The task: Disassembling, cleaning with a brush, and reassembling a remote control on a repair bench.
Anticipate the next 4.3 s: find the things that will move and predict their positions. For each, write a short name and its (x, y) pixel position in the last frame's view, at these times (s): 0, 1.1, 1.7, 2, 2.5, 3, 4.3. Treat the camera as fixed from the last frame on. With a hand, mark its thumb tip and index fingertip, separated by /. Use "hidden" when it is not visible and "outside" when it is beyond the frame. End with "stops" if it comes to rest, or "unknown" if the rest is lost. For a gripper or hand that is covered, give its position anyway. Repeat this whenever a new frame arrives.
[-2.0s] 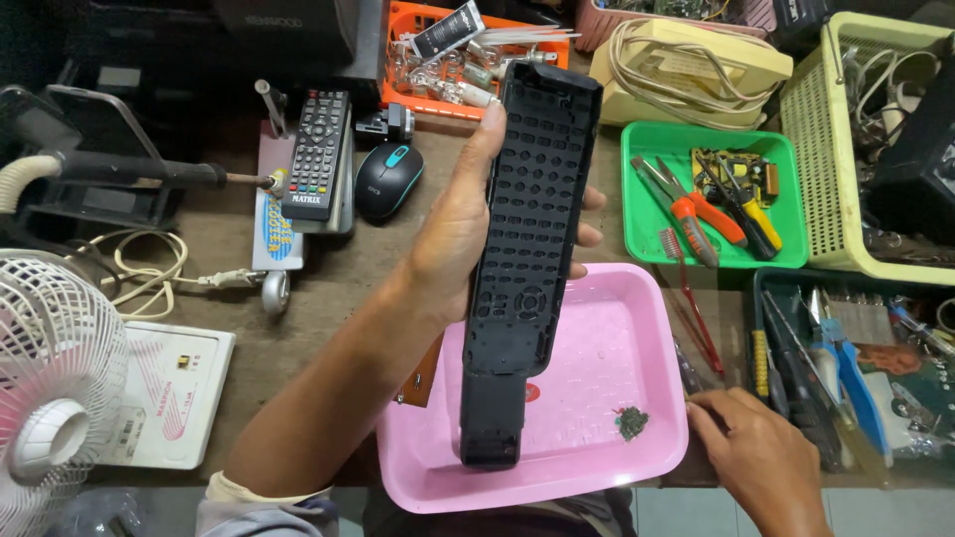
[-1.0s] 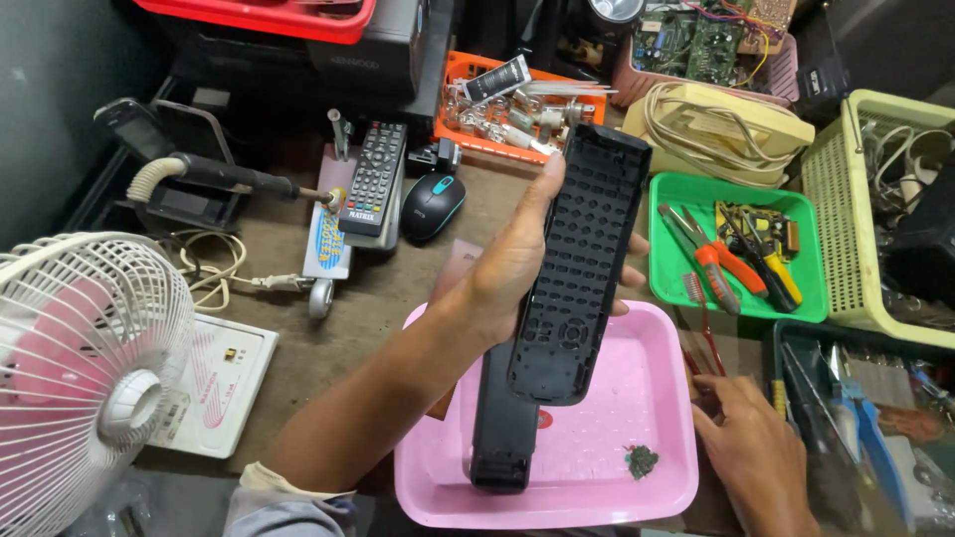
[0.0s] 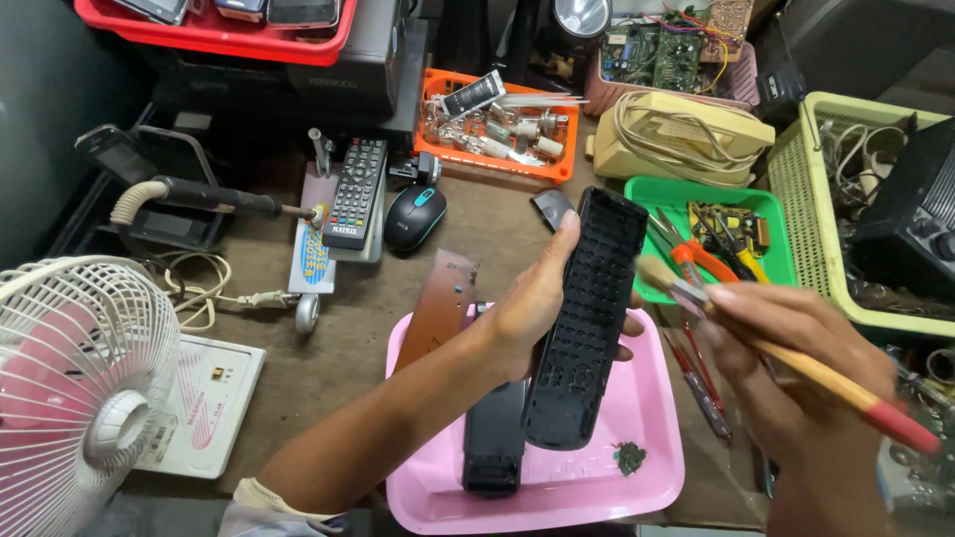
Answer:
black remote front shell with keypad: (586, 318) (568, 287) (572, 288) (566, 285) (560, 277) (568, 305) (573, 322)
wooden paintbrush with red tip: (783, 355) (691, 367) (658, 354) (696, 347) (691, 349) (642, 266) (720, 255)
left hand: (567, 216)/(636, 281) (539, 192)/(615, 256) (544, 188)/(612, 251) (536, 189)/(615, 263) (528, 181)/(611, 249) (546, 206)/(621, 254) (561, 220)/(629, 272)
right hand: (709, 324)/(717, 300) (648, 377)/(626, 355) (641, 355)/(607, 322) (625, 372)/(610, 337) (623, 358)/(615, 340) (619, 265)/(604, 234) (645, 263)/(644, 246)

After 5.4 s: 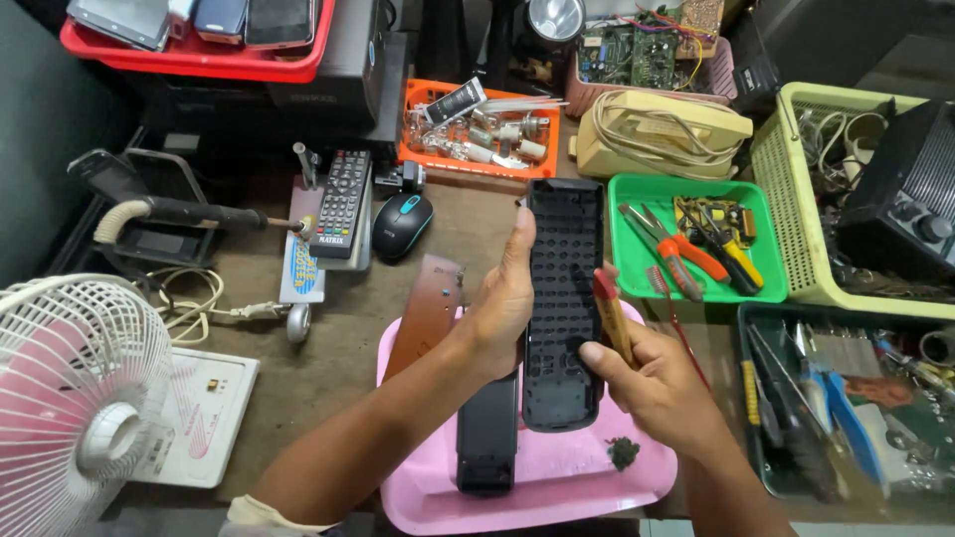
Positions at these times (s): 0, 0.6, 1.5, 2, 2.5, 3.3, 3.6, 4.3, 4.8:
black remote front shell with keypad: (564, 304) (575, 387) (551, 407) (549, 400) (556, 413) (325, 401) (340, 385) (358, 335) (335, 355)
wooden paintbrush with red tip: (615, 325) (639, 412) (578, 410) (548, 445) (544, 420) (684, 360) (675, 358) (688, 334) (699, 326)
left hand: (523, 218)/(582, 257) (525, 419)/(543, 364) (511, 387)/(581, 398) (507, 382)/(583, 394) (515, 390)/(580, 404) (289, 415)/(356, 382) (301, 395)/(362, 368) (322, 338)/(376, 320) (303, 375)/(371, 345)
right hand: (592, 347)/(582, 308) (611, 429)/(597, 421) (614, 389)/(605, 378) (585, 446)/(578, 442) (587, 413)/(576, 388) (660, 379)/(657, 373) (654, 384)/(658, 391) (655, 376)/(656, 375) (677, 363)/(677, 368)

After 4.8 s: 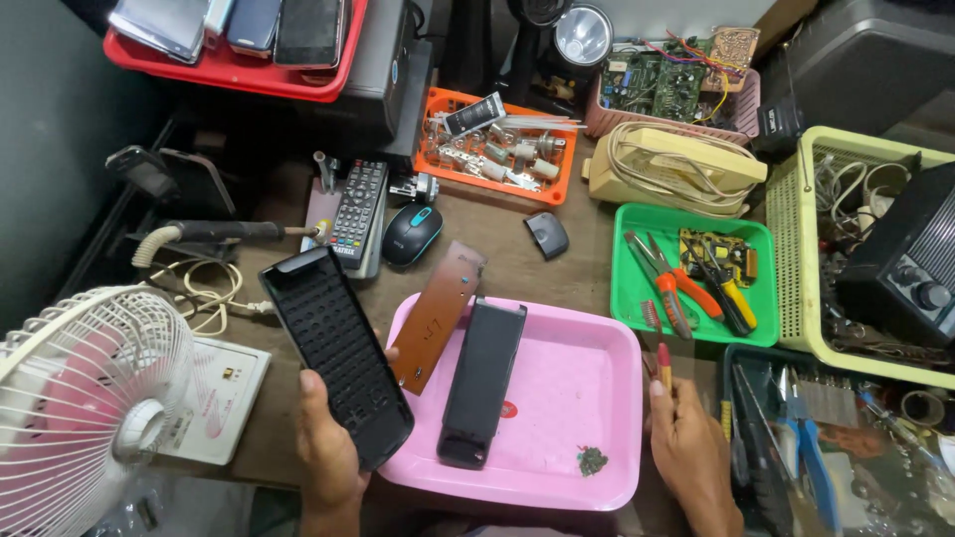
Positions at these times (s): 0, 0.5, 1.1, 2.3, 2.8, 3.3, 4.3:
black remote front shell with keypad: (337, 358) (435, 353) (462, 392) (543, 425) (549, 442) (547, 426) (548, 423)
wooden paintbrush with red tip: (666, 382) (652, 400) (650, 451) (650, 451) (650, 451) (650, 451) (645, 440)
left hand: (307, 376)/(371, 349) (396, 342)/(450, 329) (425, 377)/(492, 377) (515, 403)/(568, 412) (523, 415)/(579, 425) (519, 400)/(576, 420) (521, 394)/(576, 417)
right hand: (657, 390)/(658, 392) (645, 415)/(658, 392) (640, 421)/(652, 394) (630, 413)/(624, 379) (600, 416)/(603, 375) (648, 416)/(647, 407) (647, 445)/(659, 440)

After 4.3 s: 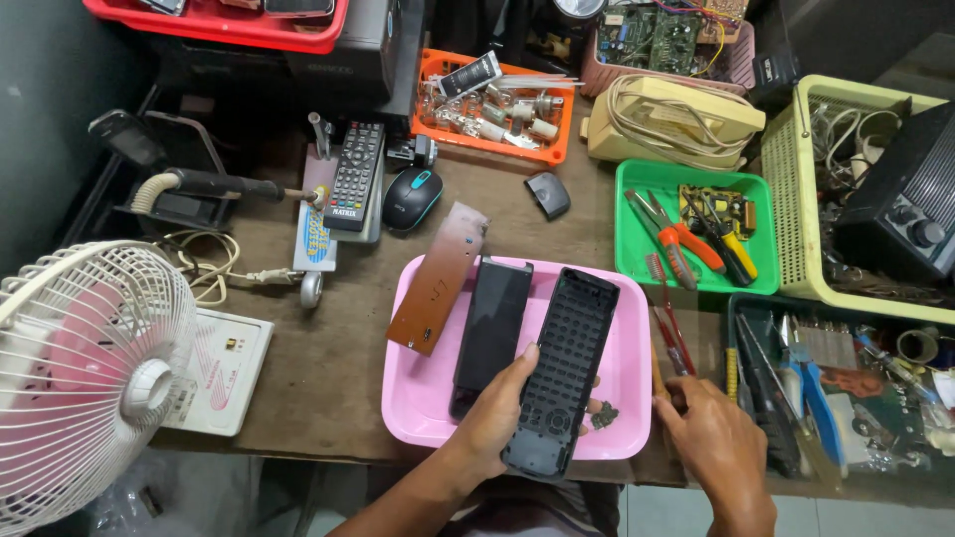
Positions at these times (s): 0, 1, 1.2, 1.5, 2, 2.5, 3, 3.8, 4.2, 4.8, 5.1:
black remote front shell with keypad: (563, 373) (570, 380) (573, 384) (563, 371) (566, 334) (573, 317) (561, 310) (522, 323) (513, 342) (528, 357) (532, 352)
wooden paintbrush with red tip: (660, 383) (748, 380) (665, 352) (648, 360) (627, 447) (600, 412) (615, 395) (713, 366) (663, 367) (680, 385) (680, 385)
left hand: (535, 345)/(590, 366) (545, 352)/(595, 368) (550, 355)/(592, 363) (540, 344)/(583, 356) (537, 312)/(587, 337) (540, 302)/(585, 322) (526, 292)/(577, 310) (493, 306)/(549, 320) (486, 323)/(537, 331) (501, 336)/(555, 353) (504, 333)/(556, 351)
right hand: (658, 395)/(667, 391) (706, 366)/(723, 353) (630, 347)/(640, 329) (611, 363)/(615, 345) (597, 458)/(590, 439) (582, 424)/(581, 413) (601, 393)/(600, 384) (695, 368)/(714, 384) (654, 371)/(673, 380) (716, 532)/outside (791, 520)/(790, 521)

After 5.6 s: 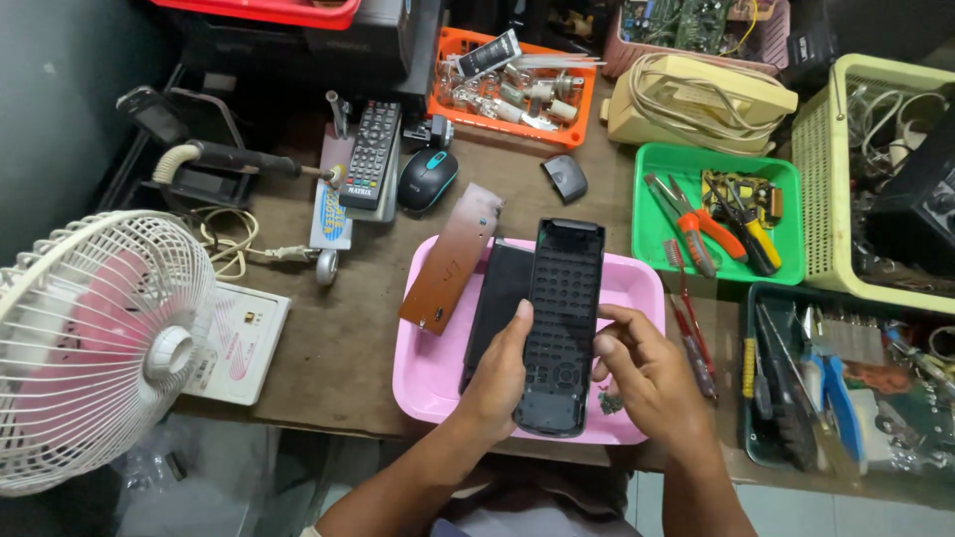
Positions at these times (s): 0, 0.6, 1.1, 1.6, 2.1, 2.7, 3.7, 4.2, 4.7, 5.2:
black remote front shell with keypad: (560, 327) (561, 336) (574, 345) (573, 350) (571, 359) (567, 366) (570, 356) (582, 370) (579, 358) (564, 345)
left hand: (526, 303)/(573, 315) (557, 317)/(554, 309) (571, 311)/(569, 313) (562, 292)/(551, 300) (553, 277)/(550, 288) (571, 285)/(555, 261) (554, 299)/(551, 302) (565, 312)/(573, 307) (564, 304)/(574, 294) (549, 289)/(557, 278)
right hand: (603, 339)/(595, 313) (593, 349)/(581, 328) (591, 325)/(580, 318) (585, 329)/(577, 328) (580, 336)/(572, 336) (579, 340)/(575, 342) (584, 336)/(576, 331) (570, 293)/(588, 239) (577, 290)/(586, 248) (585, 312)/(582, 276)

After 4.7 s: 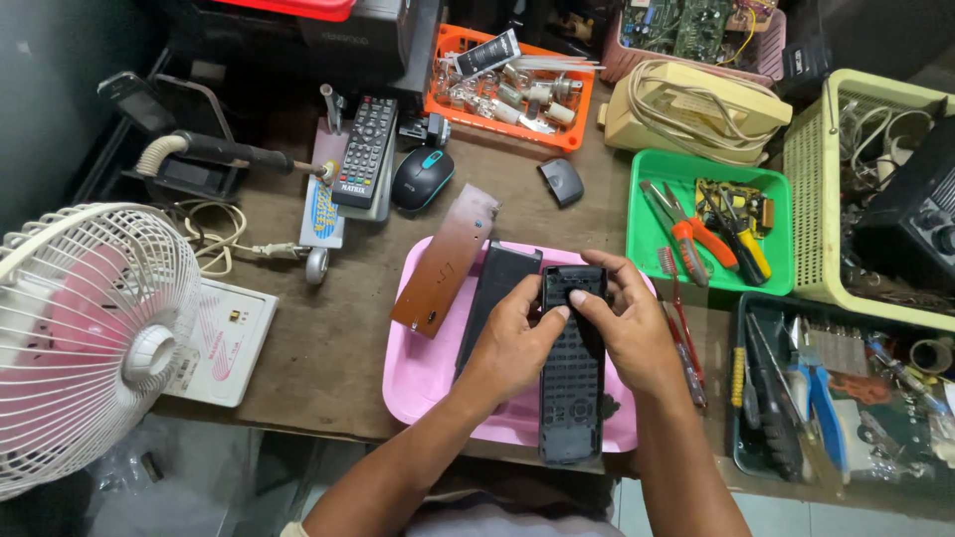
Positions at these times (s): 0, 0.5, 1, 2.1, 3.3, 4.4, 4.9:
black remote front shell with keypad: (573, 362) (558, 349) (565, 336) (545, 300) (547, 293) (532, 308) (527, 301)
left hand: (561, 308)/(570, 298) (546, 292)/(554, 282) (566, 325)/(565, 306) (559, 339)/(537, 274) (581, 338)/(537, 266) (508, 263)/(583, 284) (492, 258)/(574, 290)
right hand: (573, 295)/(583, 252) (580, 317)/(579, 280) (582, 327)/(582, 293) (596, 366)/(587, 323) (595, 373)/(589, 324) (598, 377)/(588, 332) (547, 429)/(558, 352)

